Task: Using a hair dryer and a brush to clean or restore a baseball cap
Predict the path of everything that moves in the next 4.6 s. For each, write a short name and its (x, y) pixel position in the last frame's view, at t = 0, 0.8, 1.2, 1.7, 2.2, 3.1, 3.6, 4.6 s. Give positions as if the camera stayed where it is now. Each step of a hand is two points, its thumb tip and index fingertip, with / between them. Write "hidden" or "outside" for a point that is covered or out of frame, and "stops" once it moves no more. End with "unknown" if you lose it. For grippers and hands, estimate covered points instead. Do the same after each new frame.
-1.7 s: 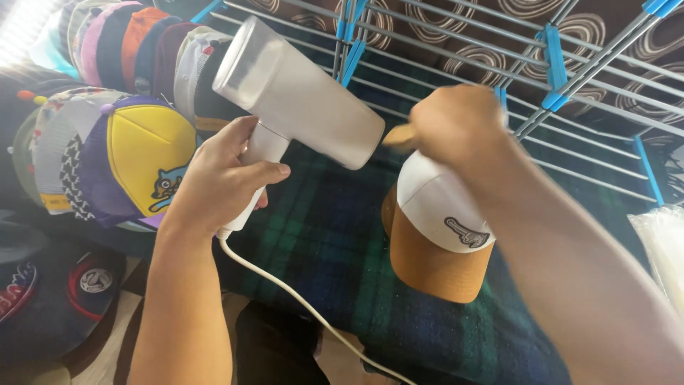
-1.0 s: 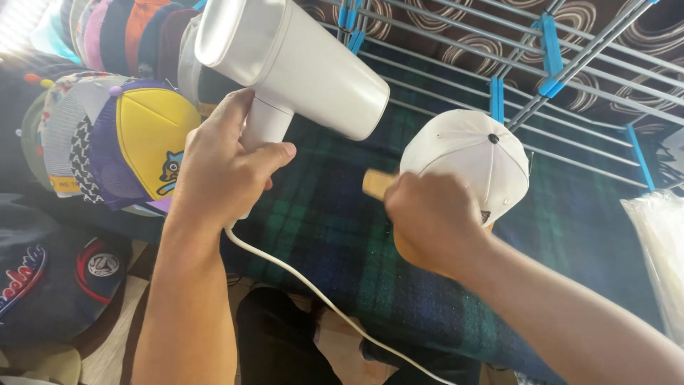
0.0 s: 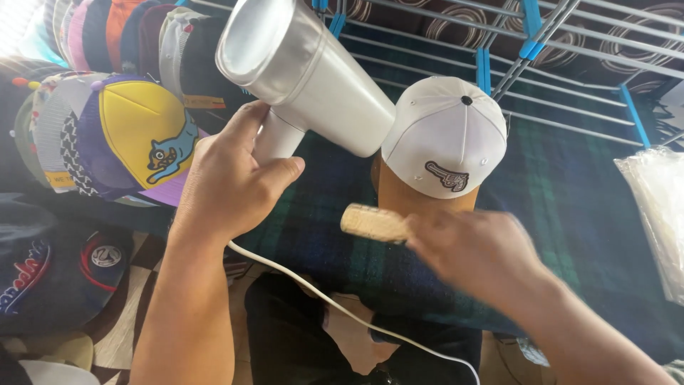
white handheld dryer/steamer: (308, 80) (356, 169) (450, 223) (414, 252) (261, 230) (234, 229) stops
wooden brush: (379, 225) (520, 258) (542, 255) (461, 244) (468, 187) (383, 190) (386, 118) (397, 126)
left hand: (295, 159)/(284, 113) (328, 224)/(332, 178) (375, 265)/(400, 215) (354, 300)/(380, 259) (275, 295)/(265, 272) (264, 289)/(256, 278) (268, 284)/(260, 274) (265, 276)/(258, 265)
right hand: (420, 243)/(413, 220) (558, 305)/(558, 285) (569, 301)/(577, 288) (475, 290)/(475, 283) (482, 229)/(493, 215) (411, 216)/(408, 197) (436, 152)/(425, 132) (441, 109)/(482, 130)

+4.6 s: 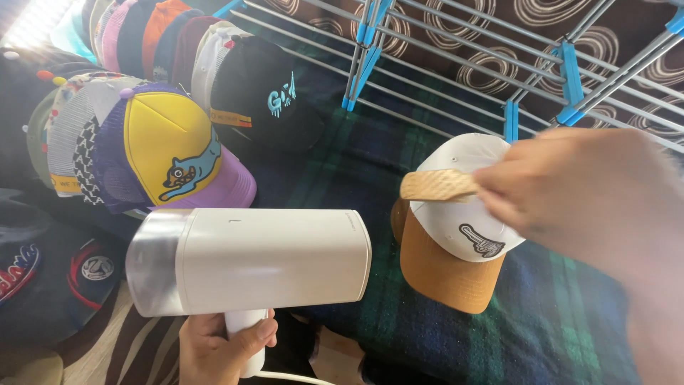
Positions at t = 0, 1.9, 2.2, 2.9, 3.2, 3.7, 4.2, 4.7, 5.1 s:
white handheld dryer/steamer: (251, 262) (377, 152) (368, 138) (336, 118) (355, 115) (433, 94) (437, 80) (387, 119) (359, 153)
wooden brush: (444, 185) hidden (502, 166) (431, 145) (468, 111) (505, 118) (547, 124) (474, 139) (441, 145)
left hand: (274, 323)/(266, 307) (369, 209)/(360, 192) (364, 182)/(358, 166) (333, 180)/(323, 150) (349, 174)/(334, 139) (390, 150)/(398, 122) (404, 104)/(406, 84) (362, 142)/(365, 135) (330, 179)/(334, 171)

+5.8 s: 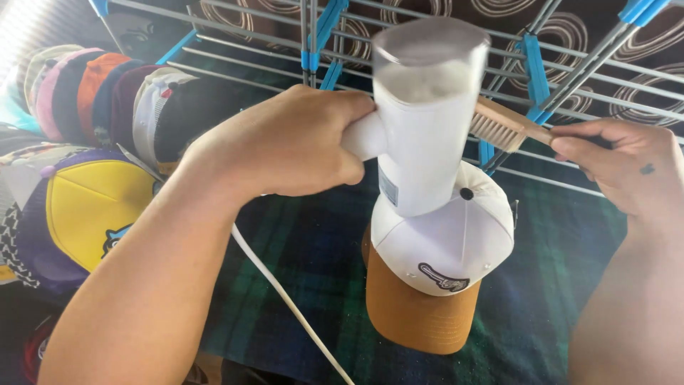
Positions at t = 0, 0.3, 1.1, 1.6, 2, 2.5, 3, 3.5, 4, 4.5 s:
white handheld dryer/steamer: (421, 123) (464, 104) (392, 119) (332, 116) (350, 81) (487, 83) (545, 112) (483, 103) (487, 66) (603, 139)
wooden brush: (508, 125) (541, 131) (485, 140) (443, 140) (467, 147) (507, 158) (546, 171) (520, 174) (481, 176) (515, 190)
left hand: (348, 165)/(372, 136) (405, 133)/(414, 102) (365, 130)/(357, 124) (306, 141)/(299, 126) (309, 112)/(314, 94) (417, 112)/(429, 96) (501, 112)/(491, 86) (467, 107)/(444, 85) (447, 81)/(424, 64) (538, 130)/(521, 132)
right hand: (558, 138)/(555, 131) (597, 156)/(598, 147) (540, 156)/(533, 149) (480, 139)/(477, 136) (473, 177)/(467, 185) (553, 186)/(543, 179) (590, 201)/(584, 196) (559, 210)/(545, 196) (514, 202)/(500, 193) (546, 220)/(527, 209)

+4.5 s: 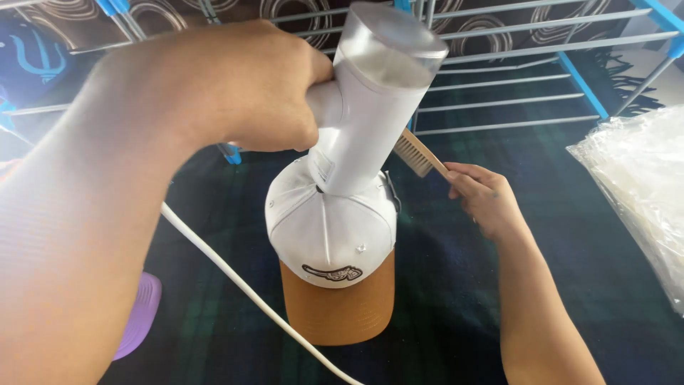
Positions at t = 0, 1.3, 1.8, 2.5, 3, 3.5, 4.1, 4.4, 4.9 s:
white handheld dryer/steamer: (369, 107) (433, 79) (359, 111) (470, 137) (416, 118) (407, 120) stops
wooden brush: (421, 154) (392, 182) (423, 218) (424, 201) (425, 189) (428, 201) (423, 208) (401, 196) (405, 200)
left hand: (280, 127)/(307, 123) (353, 100)/(391, 62) (259, 171)/(280, 108) (394, 194)/(396, 157) (356, 183)/(352, 148) (350, 187)/(347, 134) (345, 187)/(342, 139) (347, 185)/(345, 148) (345, 186)/(343, 146)
right hand: (455, 174)/(441, 168) (417, 198)/(412, 189) (462, 256)/(448, 239) (437, 184)/(438, 192) (457, 212)/(438, 199) (454, 237)/(436, 224) (455, 250)/(438, 233) (422, 208)/(406, 202) (426, 219)/(411, 207)

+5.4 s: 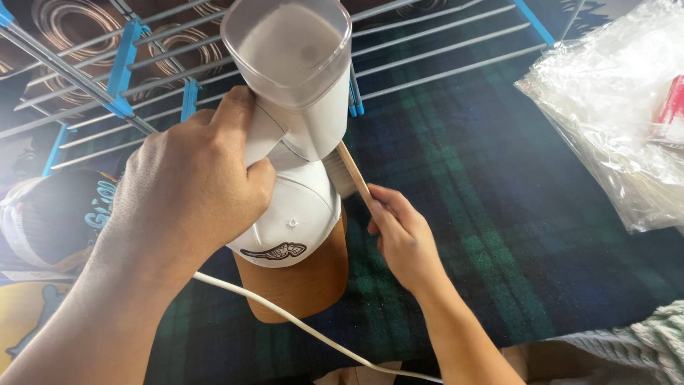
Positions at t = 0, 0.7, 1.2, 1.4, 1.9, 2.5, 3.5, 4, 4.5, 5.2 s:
white handheld dryer/steamer: (294, 77) (296, 79) (327, 89) (374, 98) (444, 162) (470, 128) (366, 97) (401, 106) (196, 110) (48, 336)
wooden brush: (351, 173) (343, 161) (356, 170) (398, 155) (442, 112) hidden hidden (500, 57) (371, 203) (356, 150)
left hand: (249, 162)/(241, 117) (250, 158)/(242, 126) (266, 159)/(260, 116) (279, 161)/(292, 121) (374, 236)/(382, 213) (342, 142)/(327, 86) (368, 135)/(366, 131) (376, 124)/(370, 107) (161, 223)/(151, 161) outside/(125, 380)
right hand: (376, 204)/(364, 190) (362, 168)/(350, 165) (380, 184)/(371, 180) (418, 174)/(410, 164) (463, 184)/(464, 188) (454, 201)/(448, 203) (458, 110)/(451, 100) (525, 91)/(517, 80) (417, 238)/(405, 220) (387, 179)/(380, 164)

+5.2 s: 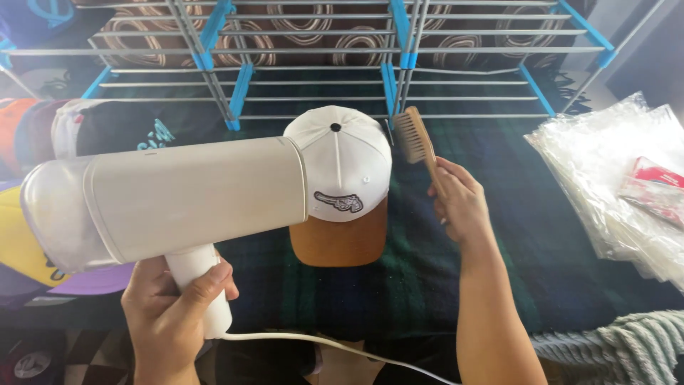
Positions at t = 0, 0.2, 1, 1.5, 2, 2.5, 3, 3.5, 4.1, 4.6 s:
white handheld dryer/steamer: (171, 205) (159, 217) (158, 251) (152, 253) (161, 251) (158, 251) (159, 260) (157, 268) (139, 282) (214, 126)
wooden brush: (417, 142) (402, 144) (399, 136) (438, 154) (397, 140) (445, 155) (415, 154) (362, 251) (341, 147) (418, 208)
left hand: (223, 267)/(215, 266) (218, 275)/(205, 259) (217, 301)/(198, 254) (210, 307)/(215, 292) (223, 301)/(219, 273) (217, 304)/(221, 310) (218, 309)/(206, 269) (211, 317)/(192, 278) (196, 327)/(185, 292) (221, 211)/(204, 183)
right hand: (439, 169)/(431, 160) (423, 172)/(414, 163) (423, 166)/(416, 157) (457, 192)/(452, 179) (418, 166)/(407, 157) (466, 199)/(461, 187) (441, 205)/(440, 185) (406, 273)/(397, 259) (381, 175)/(421, 194) (464, 252)/(450, 231)

